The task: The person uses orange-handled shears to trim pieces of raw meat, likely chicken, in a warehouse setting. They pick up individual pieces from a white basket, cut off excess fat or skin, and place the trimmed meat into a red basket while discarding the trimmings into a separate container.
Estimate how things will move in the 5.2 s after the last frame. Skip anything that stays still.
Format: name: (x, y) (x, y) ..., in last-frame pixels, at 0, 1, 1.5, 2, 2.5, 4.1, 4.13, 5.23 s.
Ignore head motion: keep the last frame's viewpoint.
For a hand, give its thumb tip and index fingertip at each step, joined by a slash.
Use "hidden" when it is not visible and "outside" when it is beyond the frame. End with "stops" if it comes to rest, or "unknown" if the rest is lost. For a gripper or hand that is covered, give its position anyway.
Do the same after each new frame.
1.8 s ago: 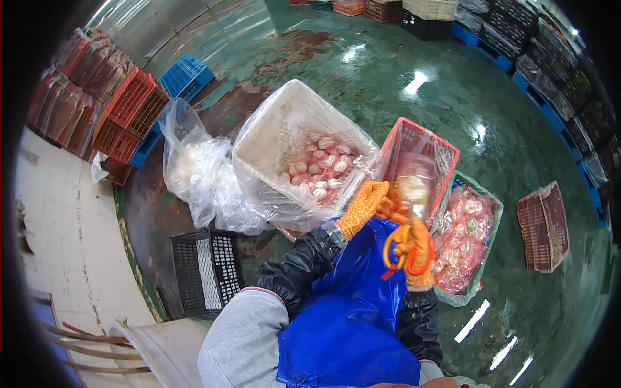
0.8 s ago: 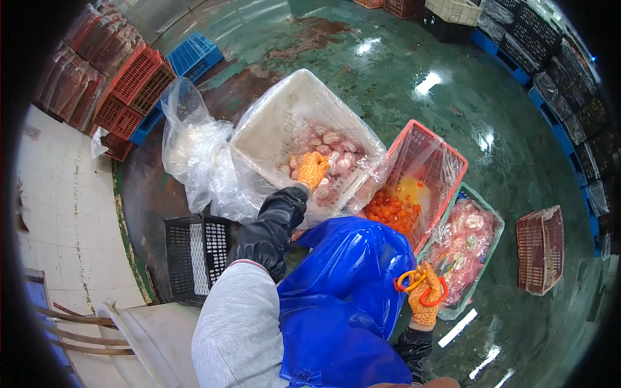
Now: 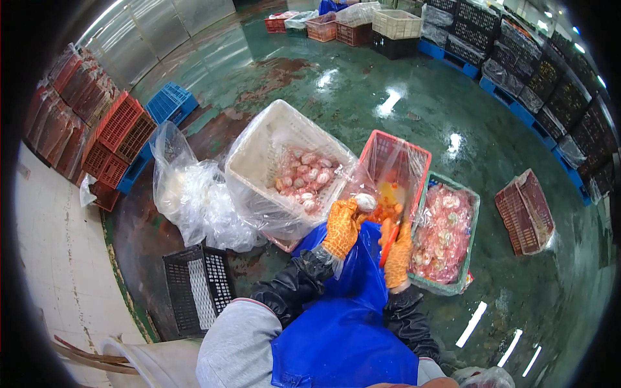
orange-handled scissors: (394, 228) (393, 218) (393, 218) (392, 233) (379, 241) (420, 241) (422, 245) (434, 307)
plastic-wrapped egg: (365, 202) (369, 218) (370, 218) (363, 197) (367, 203) (424, 214) (424, 214) hidden
left hand: (355, 202)/(364, 201) (380, 218)/(380, 234) (380, 218)/(381, 230) (351, 193)/(366, 204) (362, 202)/(367, 202) (330, 186)/(327, 189) (329, 183)/(324, 185) (428, 242)/(430, 236)
right hand: (386, 224)/(399, 210) (379, 231)/(384, 210) (379, 229)/(384, 209) (376, 235)/(387, 219) (367, 242)/(368, 232) (421, 235)/(415, 228) (419, 242)/(415, 234) (434, 303)/(430, 296)

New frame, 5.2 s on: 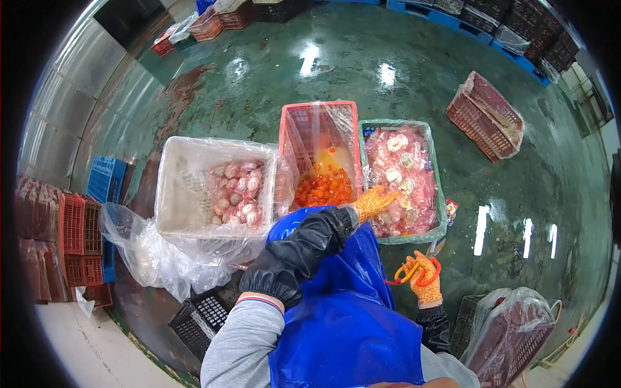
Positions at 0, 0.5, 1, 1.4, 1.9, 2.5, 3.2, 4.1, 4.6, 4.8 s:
orange-handled scissors: (424, 262) (409, 246) (413, 241) (405, 236) (309, 210) (341, 210) (323, 235) (319, 224) (359, 206) (383, 219)
plastic-wrapped egg: hidden hidden hidden (255, 182) (286, 189) (320, 203) (294, 198) (288, 188) (353, 167) hidden
left hand: (390, 199)/(389, 191) (269, 191)/(263, 189) (263, 176)/(258, 167) (261, 185)/(258, 183) (275, 189)/(281, 183) (315, 212)/(324, 200) (285, 200)/(287, 195) (290, 192)/(295, 189) (285, 193)/(276, 191) (259, 190)/(245, 190)
right hand: (422, 259)/(416, 251) (413, 239)/(405, 233) (411, 239)/(407, 234) (398, 232)/(397, 224) (313, 217)/(315, 191) (330, 217)/(335, 193) (307, 244)/(310, 223) (328, 203)/(299, 229) (353, 201)/(342, 198) (379, 222)/(372, 212)

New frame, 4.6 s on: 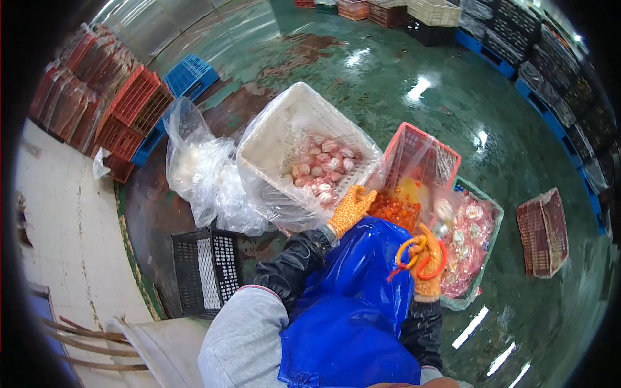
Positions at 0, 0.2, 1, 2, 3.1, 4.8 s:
orange-handled scissors: (428, 244) (434, 266) (434, 268) (400, 257) (395, 234) (437, 270)
plastic-wrapped egg: hidden hidden (331, 166) (401, 211) (382, 193) hidden
left hand: (372, 196)/(361, 190) (344, 179)/(330, 170) (335, 166)/(334, 166) (393, 209)/(395, 208) (390, 192)/(386, 195) (335, 207)/(329, 203)
right hand: (427, 238)/(418, 230) (430, 267)/(429, 256) (433, 266)/(431, 259) (387, 257)/(396, 243) (408, 220)/(379, 229) (433, 271)/(431, 262)

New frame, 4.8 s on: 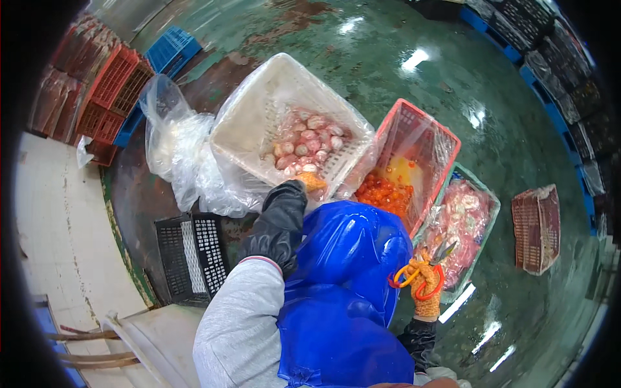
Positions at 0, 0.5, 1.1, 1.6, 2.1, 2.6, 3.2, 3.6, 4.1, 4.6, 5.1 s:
orange-handled scissors: (428, 266) (411, 268) (386, 243) (417, 240) (414, 242) (407, 248) (382, 249) (389, 247) (386, 236) (389, 232) (424, 284)
plastic-wrapped egg: hidden (326, 175) (367, 210) (394, 230) (395, 232) (373, 194) (383, 207) (382, 195) (375, 188) (381, 195) hidden
left hand: (323, 185)/(317, 180) (329, 170)/(335, 167) (345, 178)/(386, 190) (381, 216)/(405, 222) (391, 230)/(400, 227) (365, 190)/(376, 197) (379, 201)/(383, 204) (379, 191)/(382, 194) (372, 191)/(377, 188) (368, 181)/(364, 182) (369, 173)/(364, 168)
right hand: (424, 267)/(422, 256) (403, 263)/(409, 246) (384, 245)/(401, 224) (401, 238)/(422, 220) (406, 239)/(422, 224) (391, 246)/(401, 230) (368, 248)/(378, 234) (382, 246)/(373, 241) (407, 224)/(363, 230) (406, 220)/(374, 223) (428, 282)/(421, 271)

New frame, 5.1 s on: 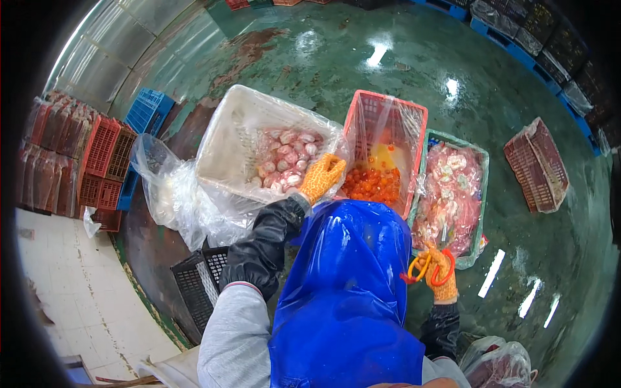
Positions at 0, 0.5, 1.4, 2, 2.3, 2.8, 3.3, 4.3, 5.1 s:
orange-handled scissors: (434, 256) (445, 270) (443, 270) (437, 266) (442, 251) (442, 245) (391, 208) (368, 214) (358, 232)
plastic-wrapped egg: hidden hidden hidden hidden hidden hidden (318, 156) (354, 183) (343, 176)
left hand: (343, 166)/(339, 164) (369, 200)/(369, 194) (391, 169)/(388, 167) (388, 145)/(376, 134) (284, 148)/(271, 147) (277, 144)/(272, 143) (282, 162)/(291, 158) (351, 200)/(360, 200) (328, 185)/(337, 190)
right hand: (436, 252)/(428, 244) (445, 270)/(437, 266) (440, 270)/(435, 267) (438, 261)/(434, 256) (440, 250)/(436, 246) (437, 240)/(435, 236) (378, 206)/(384, 182) (356, 217)/(372, 190) (342, 241)/(355, 215)

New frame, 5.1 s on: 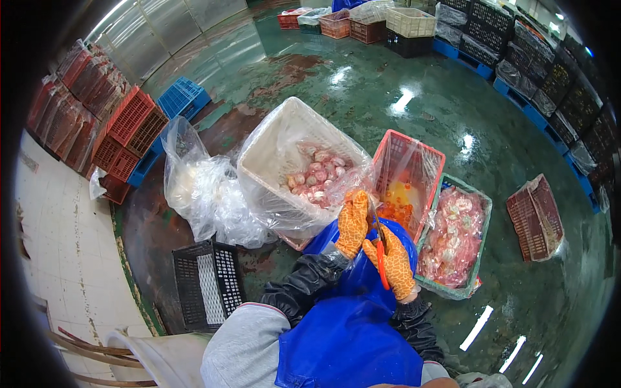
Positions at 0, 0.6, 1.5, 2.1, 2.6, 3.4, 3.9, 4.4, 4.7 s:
orange-handled scissors: (379, 242) (382, 239) (381, 216) (435, 244) (434, 248) (417, 219) (409, 224) (388, 241) (388, 237)
plastic-wrapped egg: (368, 198) (373, 200) (371, 184) (455, 225) stops
plastic-wrapped egg: hidden hidden hidden hidden (327, 168) (395, 216) (384, 210) (382, 200) (385, 204)
left hand: (363, 197)/(367, 204) (367, 197)/(374, 199) (370, 183)/(373, 186) (325, 194)/(320, 185) (326, 172)/(328, 174) (384, 214)/(388, 215) (378, 199)/(383, 211) (374, 195)/(379, 201) (380, 197)/(383, 198)
right hand: (365, 247)/(379, 228) (370, 240)/(375, 227) (391, 206)/(372, 216) (437, 242)/(430, 236) (429, 245)/(426, 237) (403, 221)/(409, 207) (398, 226)/(403, 213) (372, 242)/(382, 227) (376, 237)/(383, 223)

